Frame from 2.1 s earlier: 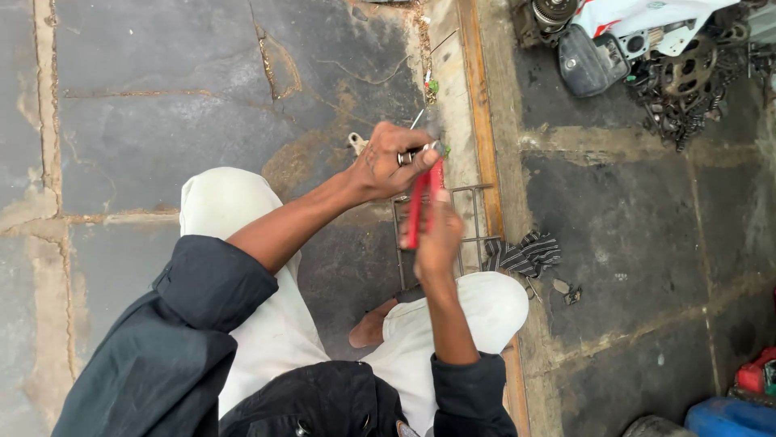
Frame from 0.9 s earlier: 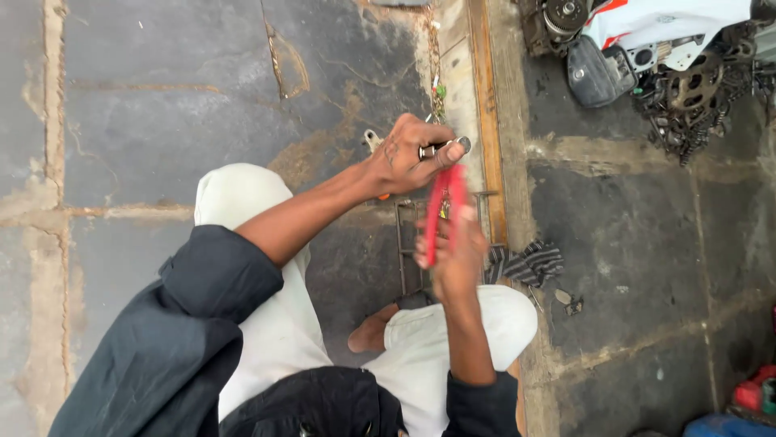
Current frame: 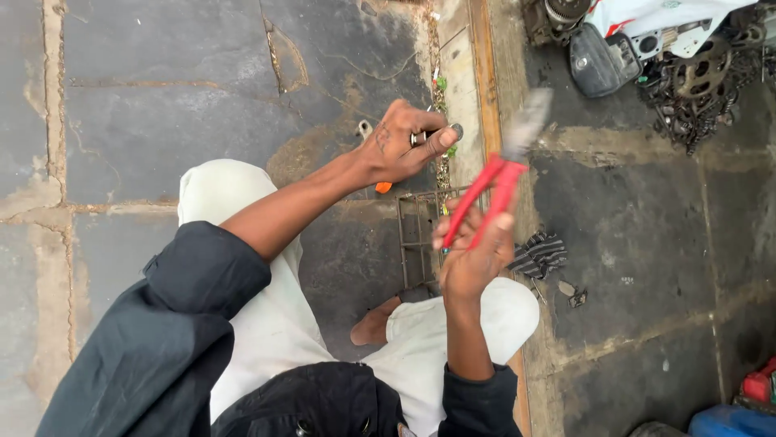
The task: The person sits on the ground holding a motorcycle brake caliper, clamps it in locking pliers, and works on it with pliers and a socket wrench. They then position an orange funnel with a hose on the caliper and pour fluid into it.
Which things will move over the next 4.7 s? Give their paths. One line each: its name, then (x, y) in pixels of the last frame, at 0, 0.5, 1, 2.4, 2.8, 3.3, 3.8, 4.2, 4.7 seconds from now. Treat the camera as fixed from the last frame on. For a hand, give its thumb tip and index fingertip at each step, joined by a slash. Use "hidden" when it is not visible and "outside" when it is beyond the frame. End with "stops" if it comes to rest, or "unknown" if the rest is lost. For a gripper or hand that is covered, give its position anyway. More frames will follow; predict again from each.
red-handled combination pliers: (497, 172) (465, 185) (399, 209) (417, 204) (414, 247) (468, 192) (391, 203) (453, 191) (383, 205)
steel locking pliers: (432, 136) (429, 129) (420, 147) (349, 91) (396, 111) (395, 93) (376, 79) (380, 84) (377, 91)
metal brake caliper: (366, 131) (362, 121) (356, 133) (392, 211) (392, 221) (372, 173) (334, 152) (335, 154) (329, 159)
left hand: (458, 133)/(431, 151) (456, 129)/(435, 141) (449, 148)/(423, 158) (343, 7)/(358, 55) (447, 100)/(441, 97) (432, 76)/(405, 103) (394, 49)/(378, 82) (397, 55)/(381, 89) (391, 65)/(372, 97)
right hand: (498, 212)/(484, 182) (456, 207)/(445, 191) (432, 203)/(410, 198) (441, 216)/(409, 203) (436, 213)/(401, 211) (462, 217)/(458, 192) (400, 208)/(401, 180) (426, 223)/(434, 197) (404, 215)/(402, 192)

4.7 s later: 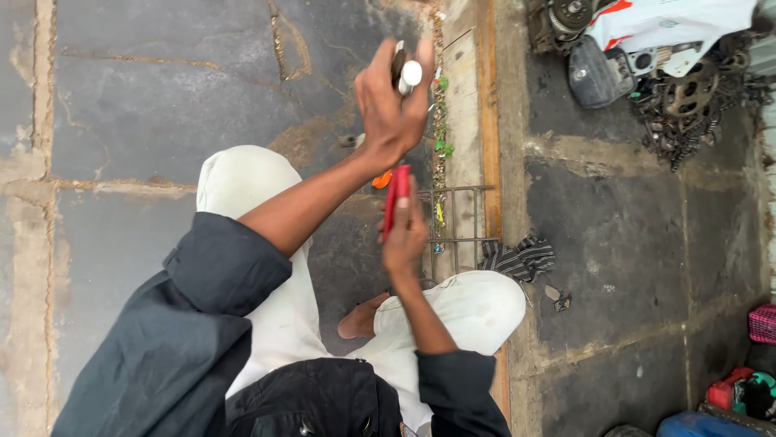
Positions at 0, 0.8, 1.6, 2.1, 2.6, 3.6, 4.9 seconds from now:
red-handled combination pliers: (398, 194) (394, 194) (390, 188) (389, 199) (456, 183) (403, 199) (467, 204)
steel locking pliers: (406, 76) (384, 67) (386, 65) (380, 85) (376, 73) (394, 77) (395, 89)
metal brake caliper: (352, 142) hidden hidden (326, 151) (371, 166) (388, 168) (398, 200)
left hand: (424, 51)/(399, 83) (407, 47)/(383, 80) (406, 45)/(383, 73) (407, 50)/(382, 79) (403, 48)/(378, 79) (422, 63)/(398, 91) (427, 39)/(408, 62)
right hand: (419, 206)/(417, 183) (421, 206)/(423, 183) (421, 204)/(414, 184) (412, 195)/(404, 179) (453, 221)/(441, 188) (436, 222)/(416, 202) (390, 215)/(420, 189)

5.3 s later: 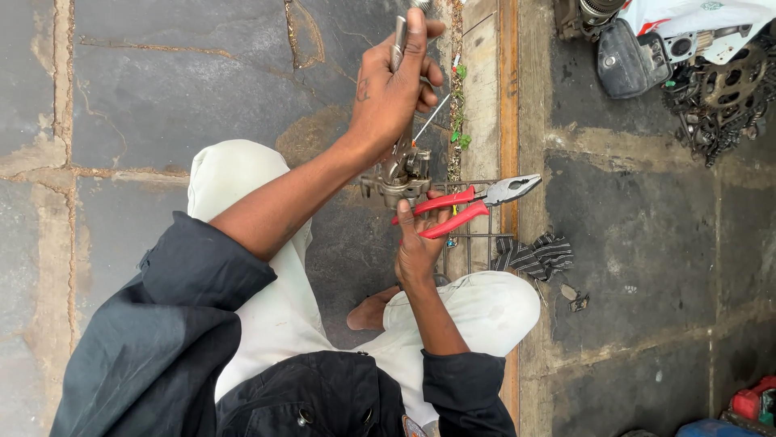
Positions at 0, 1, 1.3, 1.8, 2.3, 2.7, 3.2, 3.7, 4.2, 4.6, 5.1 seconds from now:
red-handled combination pliers: (473, 203) (554, 181) (415, 224) (484, 180) (561, 196) (532, 173) (611, 246) (487, 211) (407, 204) (399, 206) (382, 211)
steel locking pliers: (404, 97) (431, 121) (435, 165) (420, 127) (424, 144) (420, 131) (431, 131) (440, 125) (442, 142) (431, 137) (430, 143)
metal brake caliper: (399, 181) (373, 108) (372, 121) (378, 85) (381, 103) (380, 101) (390, 94) (388, 97) (385, 100) (383, 102) (356, 127)
left hand: (414, 31)/(436, 33) (460, 139)/(436, 119) (460, 169)/(440, 140) (450, 167)/(432, 133) (451, 159)/(434, 131) (452, 147)/(434, 124) (461, 143)/(445, 119) (465, 147)/(448, 126) (457, 168)/(441, 141) (452, 166)/(438, 136) (453, 148)/(437, 133)
right hand: (401, 208)/(431, 191) (526, 222)/(488, 180) (456, 195)/(420, 199) (497, 212)/(468, 191) (521, 229)/(469, 197) (516, 222)/(476, 182) (541, 265)/(504, 201) (490, 235)/(447, 200) (449, 199)/(410, 197) (456, 224)/(418, 201) (423, 194)/(391, 206)

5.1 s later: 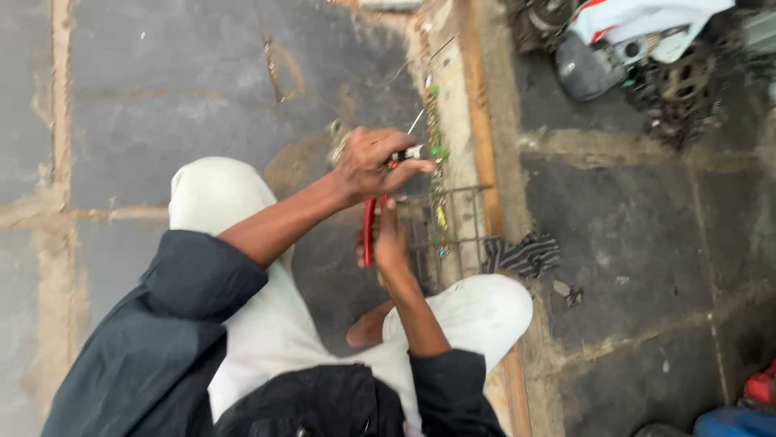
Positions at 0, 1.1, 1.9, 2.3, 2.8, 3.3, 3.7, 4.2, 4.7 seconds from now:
red-handled combination pliers: (372, 223) (442, 190) (420, 202) (399, 207) (403, 209) (375, 209) (382, 207) (382, 208) (440, 198)
steel locking pliers: (410, 154) (347, 104) (382, 117) (377, 82) (376, 78) (370, 78) (373, 78) (371, 111) (335, 87)
metal brake caliper: (341, 146) (392, 200) (369, 197) (368, 162) (360, 170) (355, 174) (363, 165) (356, 181) (351, 166)
left hand: (430, 157)/(415, 145) (335, 28)/(345, 53) (422, 86)/(405, 112) (406, 67)/(391, 82) (399, 56)/(386, 80) (393, 65)/(383, 85) (398, 65)/(383, 91) (397, 77)/(381, 85) (371, 65)/(361, 89)
right hand: (408, 203)/(380, 218) (423, 203)/(415, 197) (424, 201)/(398, 208) (411, 212)/(397, 201) (404, 227)/(380, 221) (405, 219)/(384, 219) (403, 212)/(387, 222) (402, 209)/(380, 218) (430, 226)/(400, 214)

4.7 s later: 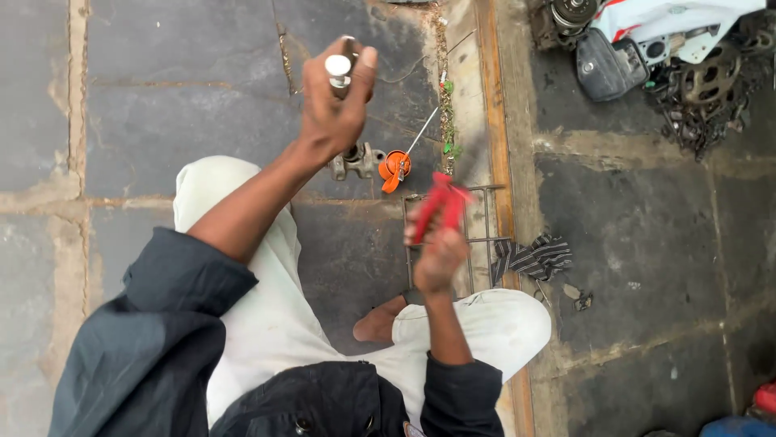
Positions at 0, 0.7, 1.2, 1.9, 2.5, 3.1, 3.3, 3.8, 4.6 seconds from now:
red-handled combination pliers: (447, 194) (422, 182) (372, 196) (361, 246) (354, 264) stops
steel locking pliers: (341, 80) (359, 94) (395, 132) (362, 125) (378, 123) (383, 117) (374, 114) (332, 73) (262, 28)
metal brake caliper: (356, 161) (392, 209) (398, 226) (377, 206) (380, 208) (381, 200) (376, 195) (341, 160) (289, 130)
orange oil can with long spout: (394, 168) (394, 168) (394, 168) (394, 168) (394, 168) (394, 168) (394, 168) (394, 175) (375, 224)
left hand: (377, 57)/(367, 82) (393, 56)/(370, 97) (432, 93)/(434, 110) (376, 54)/(377, 90) (397, 67)/(396, 106) (412, 52)/(406, 99) (394, 44)/(397, 84) (352, 43)/(353, 83) outside/(272, 32)
right hand: (437, 222)/(406, 209) (421, 200)/(402, 187) (420, 198)/(377, 197) (361, 230)/(355, 248) (427, 203)/(377, 182) (392, 210)/(376, 184) (388, 209)/(370, 181) (406, 180)/(411, 188) (415, 207)/(402, 220)

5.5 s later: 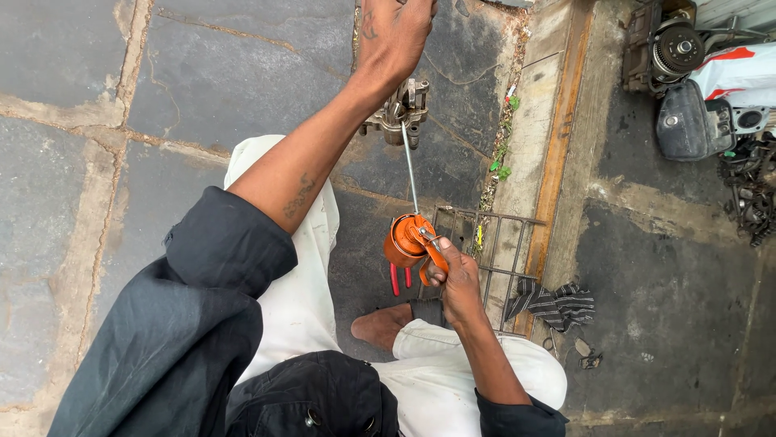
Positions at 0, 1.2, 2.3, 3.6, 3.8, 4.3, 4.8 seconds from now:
steel locking pliers: (395, 95) (396, 97) (396, 96) (474, 122) (475, 119) (478, 114) (488, 99)
metal brake caliper: (398, 115) (399, 115) (396, 116) (419, 192) (422, 188) (407, 154) (416, 168)
orange oil can with long spout: (411, 240) (411, 239) (412, 237) (494, 159) (472, 161) (423, 190) (409, 183)
left hand: outside/(417, 35) outside/(418, 34) outside/(418, 33) (503, 117)/(481, 135) (494, 116)/(483, 134) (506, 110)/(475, 131) (512, 92)/(482, 119)
right hand: (445, 241)/(426, 252) (445, 241)/(428, 255) (448, 240)/(430, 255) (526, 177)/(512, 173) (482, 138)/(474, 137) (437, 168)/(428, 170) (633, 37)/(631, 36)

